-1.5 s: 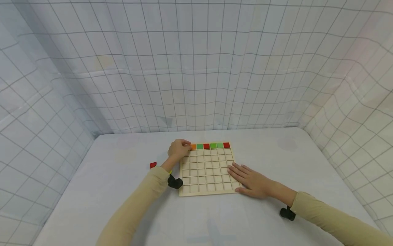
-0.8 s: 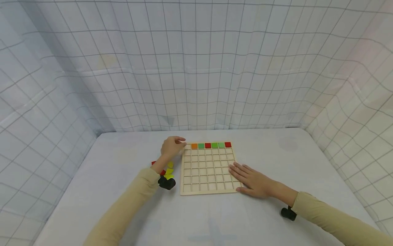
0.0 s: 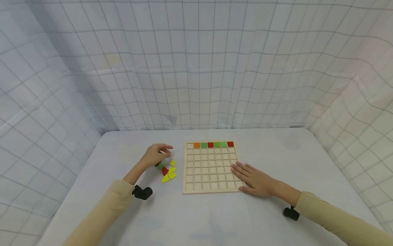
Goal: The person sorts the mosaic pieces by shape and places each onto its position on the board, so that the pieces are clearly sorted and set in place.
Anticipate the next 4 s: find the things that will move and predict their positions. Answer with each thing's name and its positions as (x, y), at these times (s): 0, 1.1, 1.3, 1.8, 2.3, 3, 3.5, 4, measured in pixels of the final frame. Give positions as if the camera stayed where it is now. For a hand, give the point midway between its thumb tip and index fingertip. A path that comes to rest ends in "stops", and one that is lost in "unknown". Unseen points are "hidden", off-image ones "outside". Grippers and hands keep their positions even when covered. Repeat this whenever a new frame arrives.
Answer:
light green square tile: (160, 167) (161, 166) (160, 166) (160, 166) (163, 158) (183, 147) (189, 145) (190, 145)
left hand: (165, 151) (156, 166) (156, 166) (155, 167) (157, 159) (177, 148) (182, 145) (183, 146)

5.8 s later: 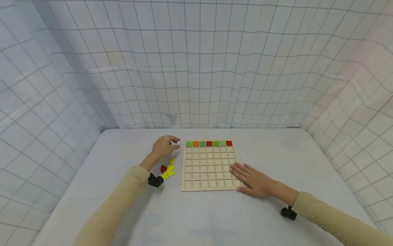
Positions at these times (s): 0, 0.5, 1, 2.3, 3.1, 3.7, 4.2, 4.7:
left hand: (174, 143) (163, 147) (153, 152) (167, 160) (166, 158) stops

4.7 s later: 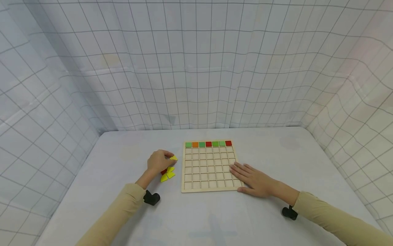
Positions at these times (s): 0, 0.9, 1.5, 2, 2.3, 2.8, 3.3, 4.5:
yellow quarter-circle tile: (174, 158) (187, 150) (203, 149) (215, 148) (219, 148) (223, 147) (225, 146) (230, 147)
left hand: (168, 158) (182, 152) (198, 150) (210, 149) (214, 149) (218, 148) (221, 147) (225, 147)

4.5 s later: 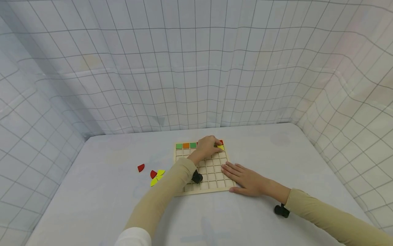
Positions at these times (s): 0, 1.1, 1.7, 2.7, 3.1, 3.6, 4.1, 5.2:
left hand: (216, 147) (216, 148) (212, 147) (181, 152) (168, 154) (154, 155) (140, 160) (134, 167)

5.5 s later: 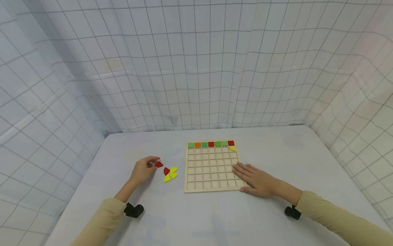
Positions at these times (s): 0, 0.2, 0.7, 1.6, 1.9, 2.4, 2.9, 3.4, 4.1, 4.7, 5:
red quarter-circle tile: (158, 165) (159, 164) (159, 164) (159, 162) (164, 158) (181, 155) (195, 150) (206, 149) (216, 148) (222, 147) (222, 148)
left hand: (152, 162) (154, 163) (154, 164) (155, 162) (160, 159) (176, 155) (190, 151) (202, 150) (212, 148) (218, 146) (218, 147)

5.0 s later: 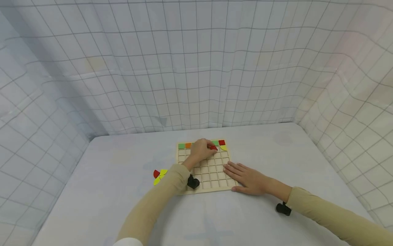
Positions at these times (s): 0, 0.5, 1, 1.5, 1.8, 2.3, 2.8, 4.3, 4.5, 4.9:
left hand: (209, 147) (210, 149) (209, 147) (211, 148) (212, 148) (211, 150) (200, 152) (157, 166) (155, 167) (150, 171)

